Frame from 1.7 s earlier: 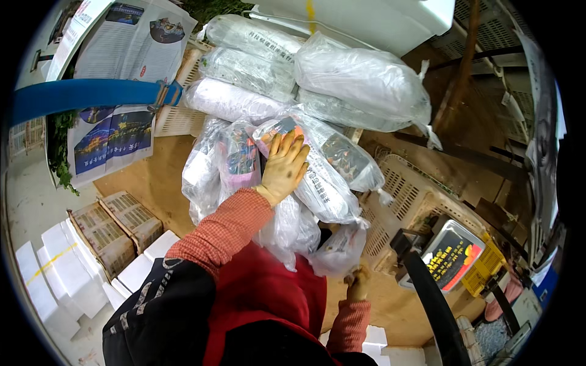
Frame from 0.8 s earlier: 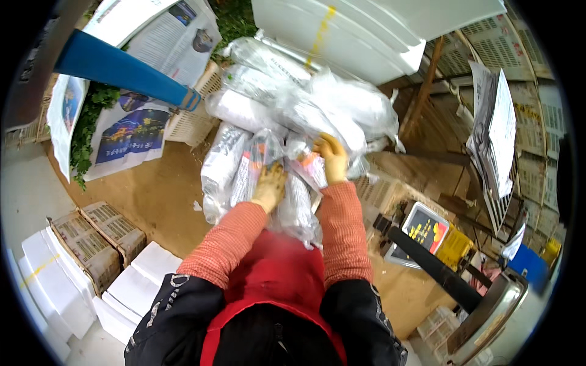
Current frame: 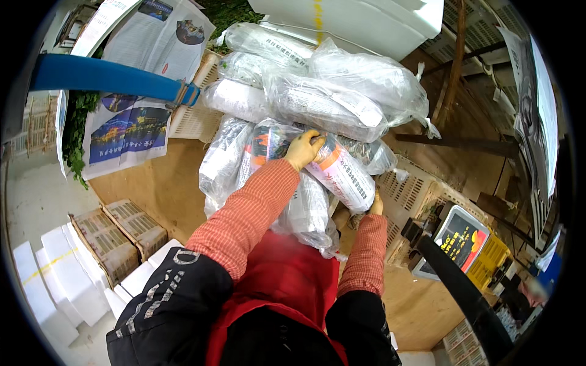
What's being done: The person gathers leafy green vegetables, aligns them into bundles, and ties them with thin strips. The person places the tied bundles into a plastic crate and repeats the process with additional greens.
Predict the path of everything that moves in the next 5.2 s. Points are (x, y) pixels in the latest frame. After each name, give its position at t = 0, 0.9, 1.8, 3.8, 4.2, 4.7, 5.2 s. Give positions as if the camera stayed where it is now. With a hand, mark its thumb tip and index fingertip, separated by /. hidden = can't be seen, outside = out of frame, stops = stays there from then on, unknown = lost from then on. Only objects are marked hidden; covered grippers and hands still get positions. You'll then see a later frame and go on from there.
plastic-wrapped bottle with orange and white label: (341, 174) (243, 175) hidden hidden hidden hidden hidden
newspaper sheet with red masthead: (156, 46) (156, 46) hidden (122, 73) (152, 59) (158, 64) (120, 65)
left hand: (321, 139)/(316, 132) (239, 119)/(239, 111) outside (67, 168)/(71, 163) (70, 143)/(74, 141) (71, 108)/(75, 106) (76, 63)/(78, 67)
right hand: (376, 189)/(369, 187) (249, 220)/(247, 218) (301, 206)/(302, 198) (63, 54)/(64, 37) (93, 58)/(98, 43) (92, 64)/(96, 51) (86, 20)/(89, 18)

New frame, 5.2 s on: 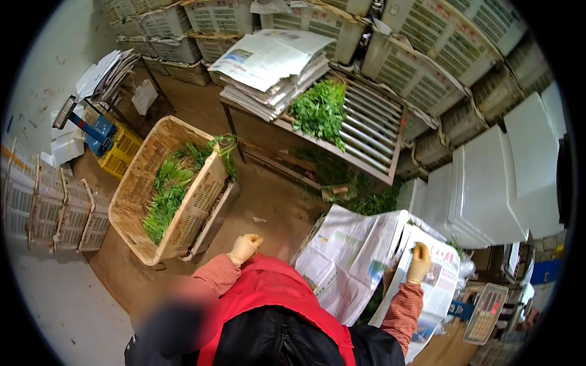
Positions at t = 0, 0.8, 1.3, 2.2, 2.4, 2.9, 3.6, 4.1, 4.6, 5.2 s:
bunch of leafy greens with roots: (320, 110) (328, 106) (339, 111) (344, 116) (339, 118) (344, 123) (350, 130) (359, 143) (362, 148) (392, 143)
left hand: (262, 241)/(260, 245) (326, 96)/(314, 86) (336, 102)/(330, 96) (366, 121)/(358, 110) (366, 121)/(362, 112) (369, 121)/(359, 115) (366, 117)/(360, 113) (376, 130)/(372, 131) (380, 136)/(378, 142) (374, 129)/(373, 132)
right hand: (417, 249)/(417, 246) (350, 128)/(353, 130) (346, 103)/(354, 106) (377, 118)/(377, 123) (372, 111)/(372, 119) (384, 121)/(382, 122) (380, 122)/(382, 127) (387, 133)/(387, 131) (390, 137)/(387, 135) (424, 134)/(422, 132)

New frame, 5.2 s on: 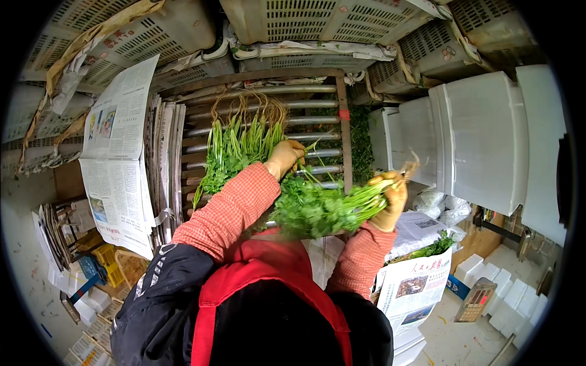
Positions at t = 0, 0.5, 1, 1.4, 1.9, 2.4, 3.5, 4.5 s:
bunch of leafy greens with roots: (337, 205) (318, 192) (292, 177) (288, 171) (288, 172) (290, 172) (289, 176) (291, 182)
left hand: (304, 151)/(305, 151) (320, 160)/(320, 157) (276, 147)/(264, 143) (270, 149)/(262, 146) (271, 158)/(265, 151) (280, 160)/(276, 157) (277, 147)/(272, 145) (282, 169)/(274, 158)
right hand: (388, 184)/(384, 173) (329, 144)/(333, 138) (300, 129)/(303, 127) (279, 130)/(289, 130) (290, 133)/(292, 127) (283, 132)/(288, 130) (285, 134)/(282, 131) (289, 141)/(289, 138)

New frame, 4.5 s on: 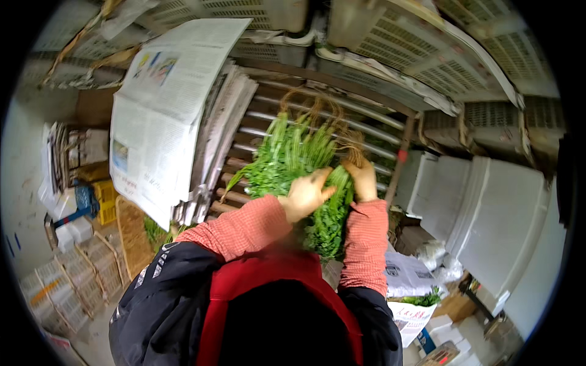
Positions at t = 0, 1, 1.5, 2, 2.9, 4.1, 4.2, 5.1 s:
bunch of leafy greens with roots: (333, 199) (323, 209) (327, 210) (341, 207) (334, 191) (354, 230) (356, 232) (442, 313)
small leafy green sprig: hidden hidden hidden hidden hidden (365, 186) (371, 193) (400, 194)
left hand: (331, 186)/(327, 172) (295, 182)/(290, 183) (326, 182)/(318, 187) (317, 159)/(313, 145) (318, 147)/(316, 138) (368, 201)/(364, 182) (373, 212)/(372, 196) (401, 174)/(393, 173)
right hand: (346, 160)/(345, 156) (335, 173)/(332, 163) (339, 180)/(340, 168) (366, 172)/(364, 162) (350, 149)/(351, 143) (390, 223)/(392, 217) (384, 228)/(388, 219) (475, 315)/(481, 305)

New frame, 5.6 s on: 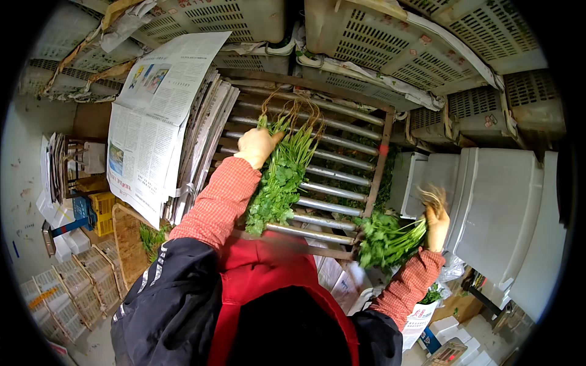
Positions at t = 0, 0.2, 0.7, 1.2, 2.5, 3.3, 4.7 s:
bunch of leafy greens with roots: (398, 238) (362, 234) (298, 176) (303, 178) (308, 177) (300, 176) (294, 177)
small leafy green sprig: (378, 193) (375, 196) (366, 203) stops
left hand: (282, 134)/(264, 139) (276, 139)/(264, 140) (295, 149)/(283, 142) (294, 151)/(294, 145) (297, 154)/(298, 145) (276, 130)/(282, 125) (284, 136)/(283, 132)
right hand: (428, 206)/(427, 200) (366, 187)/(363, 178) (311, 137)/(320, 132) (311, 143)/(313, 142) (315, 131)/(318, 125) (309, 130)/(310, 124) (305, 136)/(304, 129)

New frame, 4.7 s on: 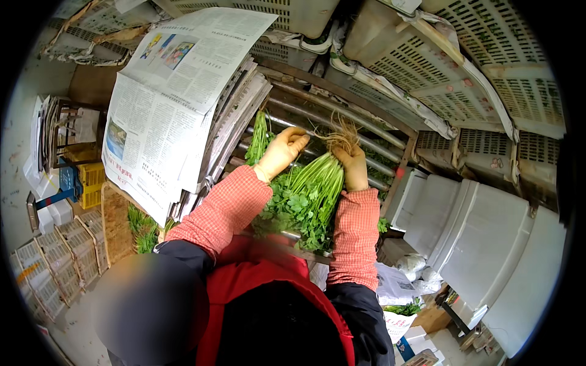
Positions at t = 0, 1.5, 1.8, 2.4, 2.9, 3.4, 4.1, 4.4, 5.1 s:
bunch of leafy greens with roots: (315, 188) (325, 202) (327, 213) (441, 230) (436, 253) (398, 291) (327, 318) (329, 319) (342, 353)
left hand: (312, 144)/(309, 138) (318, 185)/(319, 165) (322, 203)/(332, 182) (302, 145)/(301, 142) (400, 217)/(416, 194) (388, 302)/(411, 289) (317, 324)/(337, 314) (334, 325)/(346, 317) (341, 358)/(350, 352)
right hand: (333, 148)/(332, 140) (345, 168)/(344, 161) (348, 184)/(347, 176) (475, 242)/(478, 239) (460, 274)/(465, 270) (402, 298)/(416, 294) (356, 316)/(364, 312) (349, 328)/(362, 298) (323, 352)/(351, 357)

